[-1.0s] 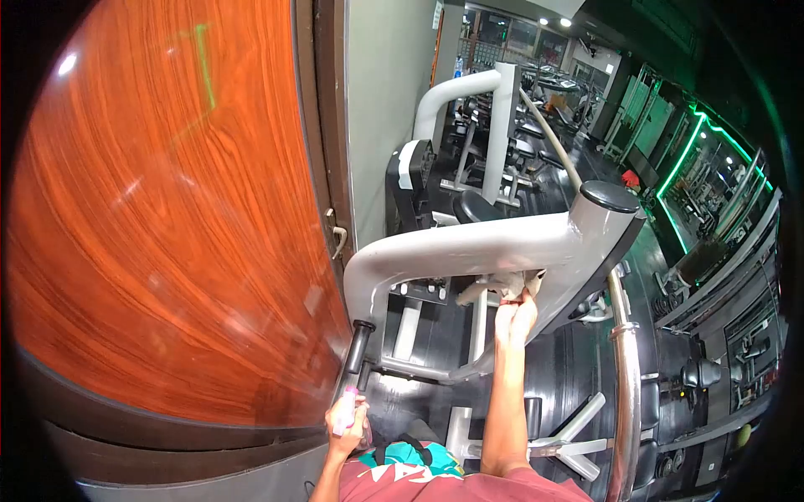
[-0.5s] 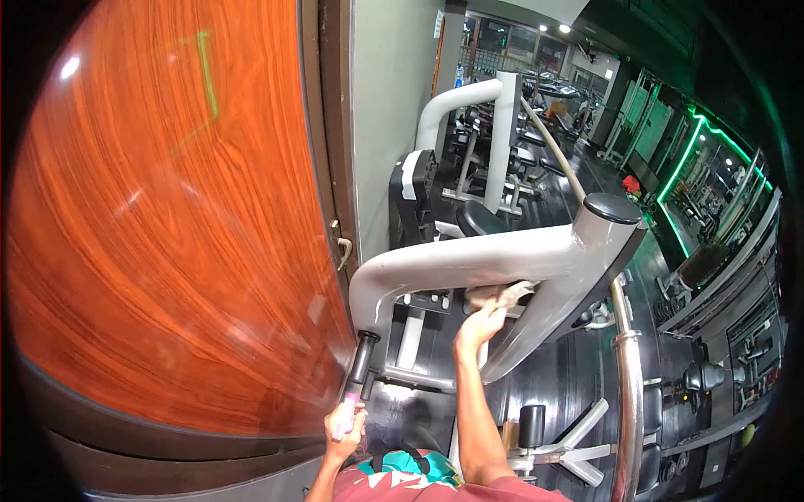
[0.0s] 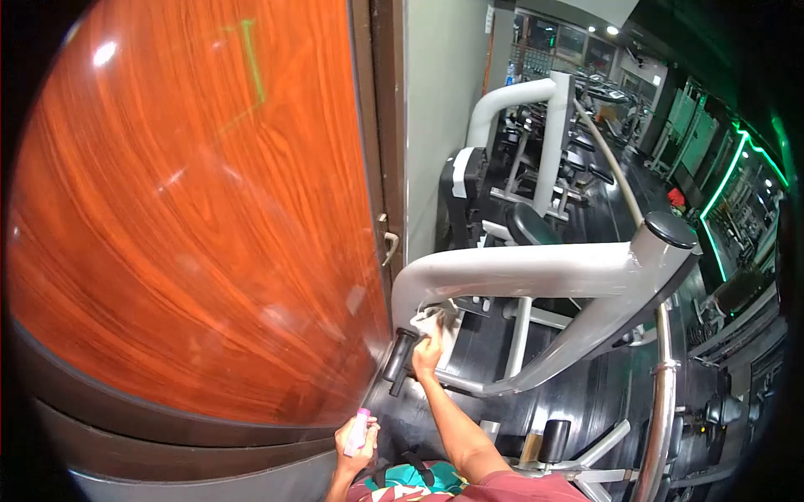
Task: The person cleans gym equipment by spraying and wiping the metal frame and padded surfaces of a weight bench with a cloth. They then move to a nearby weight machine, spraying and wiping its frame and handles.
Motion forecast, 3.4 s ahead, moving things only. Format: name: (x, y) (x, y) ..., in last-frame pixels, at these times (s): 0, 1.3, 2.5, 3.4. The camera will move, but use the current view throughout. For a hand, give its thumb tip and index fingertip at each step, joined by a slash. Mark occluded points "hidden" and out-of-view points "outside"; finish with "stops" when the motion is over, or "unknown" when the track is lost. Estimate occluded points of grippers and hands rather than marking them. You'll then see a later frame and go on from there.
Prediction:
off-white cleaning cloth: (433, 319) (551, 310) (392, 326) (632, 316)
small pink spray bottle: (358, 430) (391, 425) (382, 437) (409, 425)
left hand: (375, 427)/(374, 422) (407, 424)/(408, 419) (397, 436)/(396, 431) (425, 428)/(426, 421)
right hand: (428, 336)/(432, 319) (568, 316)/(572, 305) (409, 325)/(404, 317) (640, 345)/(640, 324)

